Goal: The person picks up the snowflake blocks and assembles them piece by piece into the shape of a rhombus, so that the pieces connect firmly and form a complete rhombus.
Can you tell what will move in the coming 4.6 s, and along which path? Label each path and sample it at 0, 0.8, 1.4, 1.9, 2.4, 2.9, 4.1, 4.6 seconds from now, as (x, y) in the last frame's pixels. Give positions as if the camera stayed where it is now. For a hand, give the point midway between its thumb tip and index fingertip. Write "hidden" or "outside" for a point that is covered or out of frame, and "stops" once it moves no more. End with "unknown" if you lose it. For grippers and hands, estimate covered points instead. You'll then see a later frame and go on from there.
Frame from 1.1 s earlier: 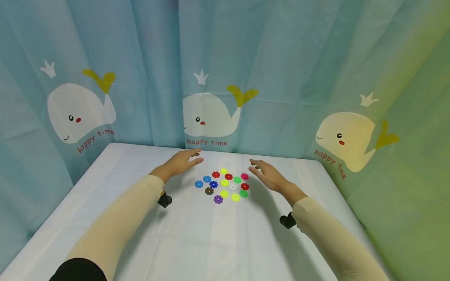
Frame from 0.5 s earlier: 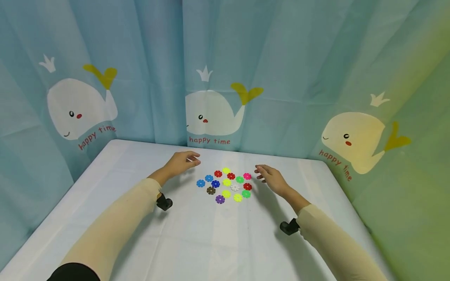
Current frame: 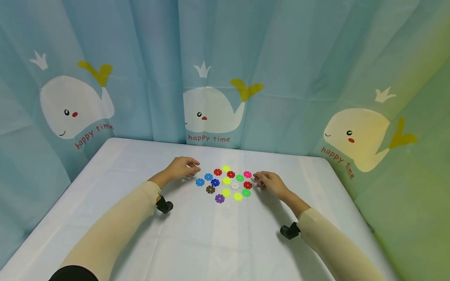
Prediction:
light blue snowflake block: (200, 182) (200, 182) (200, 181) (198, 181) (197, 179) (203, 185) (217, 191) (219, 193)
red snowflake block: (247, 185) (247, 185) (247, 184) (251, 183) (253, 184) (251, 186) (235, 191) (233, 192)
left hand: (208, 167) (209, 176) (210, 180) (208, 181) (207, 179) (212, 181) (225, 187) (227, 189)
right hand: (265, 175) (256, 184) (256, 184) (260, 183) (262, 184) (260, 185) (245, 191) (241, 192)

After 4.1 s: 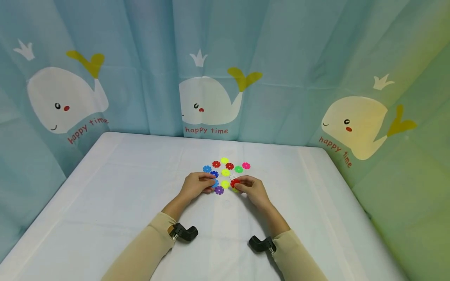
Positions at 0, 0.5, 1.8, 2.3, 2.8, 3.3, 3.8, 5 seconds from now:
light blue snowflake block: (216, 183) (218, 185) (222, 188) (221, 190) (221, 192) (224, 188) (222, 186) (221, 183)
left hand: (224, 180) (227, 182) (230, 184) stops
right hand: (244, 183) (241, 184) (237, 187) (237, 189) (235, 190) (238, 187) (240, 184) (243, 187)

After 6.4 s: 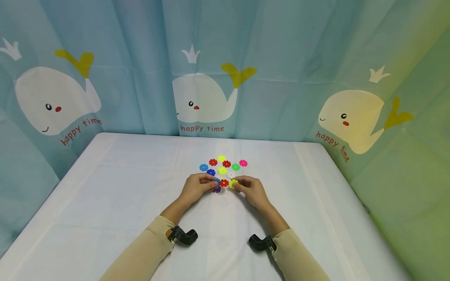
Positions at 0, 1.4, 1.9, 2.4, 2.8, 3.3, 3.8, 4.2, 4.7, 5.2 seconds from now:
green snowflake block: (242, 179) (242, 179) (242, 179) (242, 179) (243, 181) (240, 183) (239, 184) (238, 185) stops
right hand: (242, 184) (238, 187) (245, 180) (253, 178) (252, 181) (250, 180) (248, 182) (247, 183) stops

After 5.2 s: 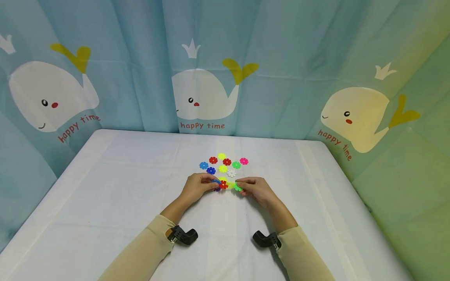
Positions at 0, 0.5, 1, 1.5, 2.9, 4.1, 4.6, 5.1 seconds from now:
light blue snowflake block: (217, 182) (217, 183) (218, 183) (219, 185) (214, 202) (210, 207) stops
red snowflake block: (224, 185) (223, 186) (224, 186) (225, 184) (220, 196) (215, 200) stops
yellow snowflake block: (231, 185) (230, 187) (231, 186) (231, 183) (224, 189) (219, 194) stops
green snowflake block: (238, 187) (237, 189) (237, 189) (237, 182) (229, 185) (224, 187) stops
right hand: (245, 184) (245, 185) (245, 184) (248, 180) (240, 183) (234, 185) (242, 172) (240, 173)

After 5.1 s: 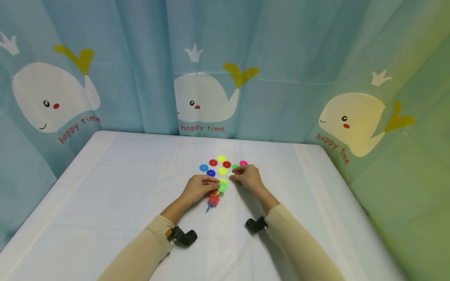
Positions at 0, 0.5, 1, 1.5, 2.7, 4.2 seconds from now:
light blue snowflake block: (209, 207) (209, 207) (209, 206) (213, 207) (218, 211) (214, 209)
white snowflake block: (231, 176) (232, 177) (231, 182) (230, 182) (226, 182) (218, 180)

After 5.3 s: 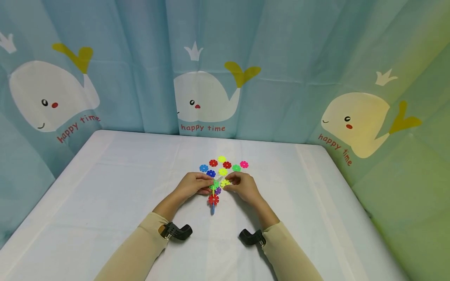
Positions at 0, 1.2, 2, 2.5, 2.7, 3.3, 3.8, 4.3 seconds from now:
light blue snowflake block: (212, 209) (211, 212) (211, 212) (211, 214) (211, 214) (207, 220) stops
red snowflake block: (213, 201) (212, 202) (212, 203) (212, 205) (212, 205) (207, 210) stops
yellow snowflake block: (214, 192) (213, 194) (213, 195) (214, 197) (213, 198) (207, 202) stops
green snowflake block: (215, 185) (215, 188) (216, 189) (216, 191) (215, 191) (207, 195) stops
white snowflake block: (219, 180) (219, 184) (220, 184) (220, 186) (220, 186) (211, 188) stops
yellow snowflake block: (225, 183) (227, 179) (226, 180) (225, 182) (225, 183) (216, 184) stops
right hand: (233, 184) (236, 176) (235, 176) (233, 178) (233, 179) (226, 180) (227, 184) (225, 190)

